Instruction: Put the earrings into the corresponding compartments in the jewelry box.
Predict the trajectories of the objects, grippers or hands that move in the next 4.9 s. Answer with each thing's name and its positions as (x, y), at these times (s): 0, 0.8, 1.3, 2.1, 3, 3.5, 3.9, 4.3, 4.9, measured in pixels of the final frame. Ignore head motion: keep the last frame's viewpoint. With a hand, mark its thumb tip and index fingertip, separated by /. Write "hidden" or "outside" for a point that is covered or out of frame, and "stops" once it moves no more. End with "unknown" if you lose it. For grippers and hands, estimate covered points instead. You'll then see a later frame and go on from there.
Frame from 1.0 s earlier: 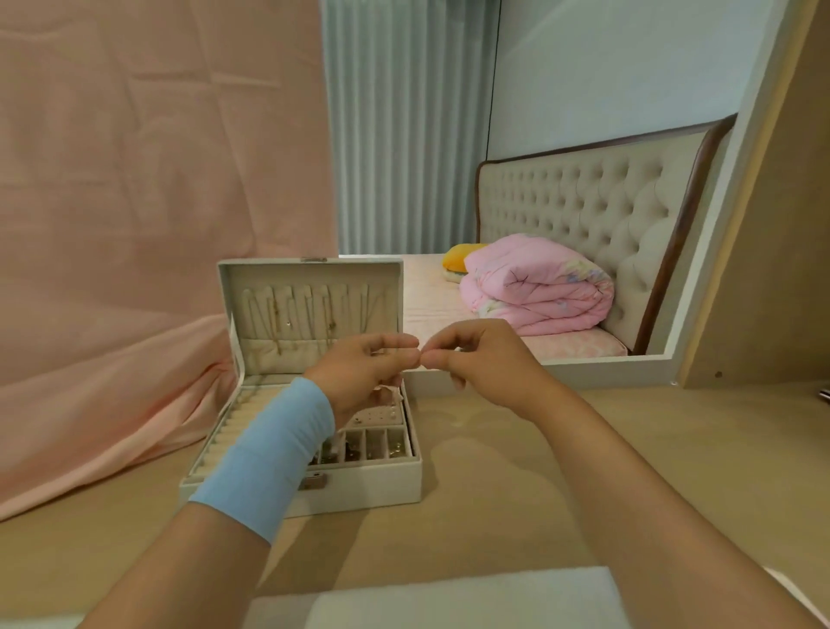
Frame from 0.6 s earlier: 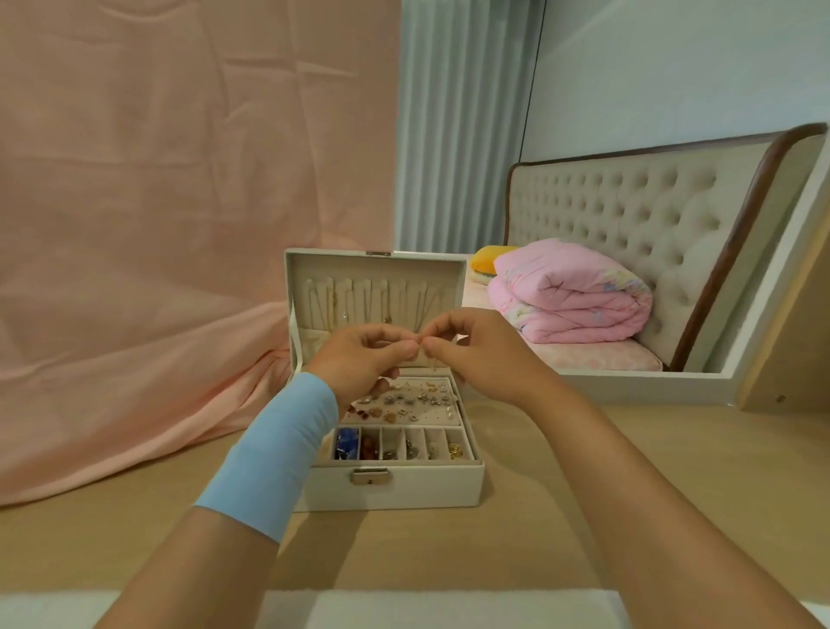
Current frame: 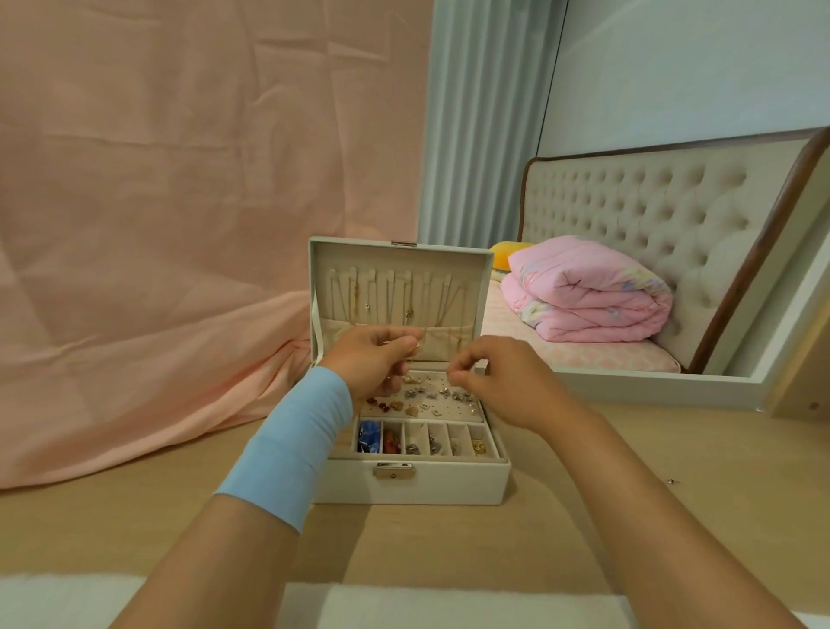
small silver earring: (420, 337) (440, 343) (449, 352) (445, 390) (461, 393) hidden hidden hidden hidden
small metal stud earring: (672, 481) (672, 481) (672, 481) (672, 481) (672, 481) (672, 481) (682, 483) (654, 444) (500, 350)
small metal stud earring: (668, 482) (668, 482) (668, 482) (668, 482) (668, 482) (668, 482) (673, 483) (639, 446) (495, 349)
left hand: (414, 343)/(424, 333) (435, 341)/(441, 335) (454, 336)/(449, 343) (433, 371)/(436, 377) (460, 395)/(462, 387) (648, 446)/(646, 440) (675, 480)/(660, 474) (632, 438)/(627, 445) (490, 350)/(497, 355)
right hand: (449, 373)/(448, 376) (443, 350)/(441, 341) (451, 353)/(445, 349) (444, 386)/(448, 387) (479, 387)/(457, 393) (673, 457)/(651, 446) (676, 487)/(670, 481) (653, 447)/(647, 448) (499, 349)/(498, 352)

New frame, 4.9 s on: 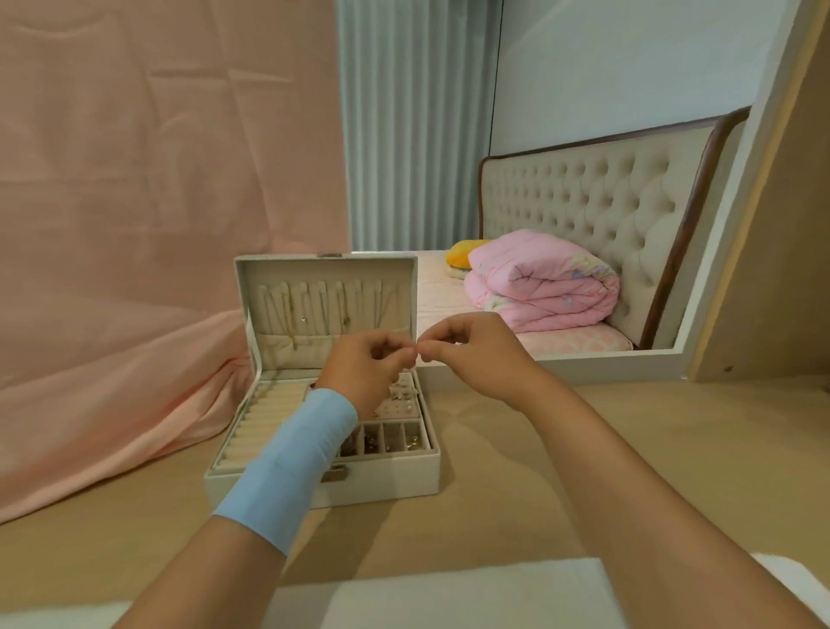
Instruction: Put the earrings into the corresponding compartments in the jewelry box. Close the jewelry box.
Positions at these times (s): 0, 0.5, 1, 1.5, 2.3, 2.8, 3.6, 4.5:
white jewelry box with hinged lid: (329, 379) (329, 379) (329, 379) (329, 379) (329, 379) (329, 379) (327, 375) (324, 433)
small metal stud earring: (419, 348) (381, 364) (390, 398) hidden hidden hidden hidden hidden
small metal stud earring: (414, 348) (378, 365) (369, 358) (376, 360) (390, 401) (390, 408) hidden hidden
left hand: (412, 349)/(419, 353) (382, 365)/(384, 371) (368, 357)/(371, 356) (377, 360)/(374, 348) (375, 407)/(389, 400) (375, 401)/(386, 393) (267, 291)/(215, 240) (250, 473)/(239, 416)
right hand: (421, 347)/(418, 350) (381, 369)/(379, 361) (391, 397)/(392, 398) (378, 363)/(373, 356) (396, 396)/(388, 399) (404, 399)/(388, 410) (392, 281)/(409, 237) (401, 462)/(399, 410)

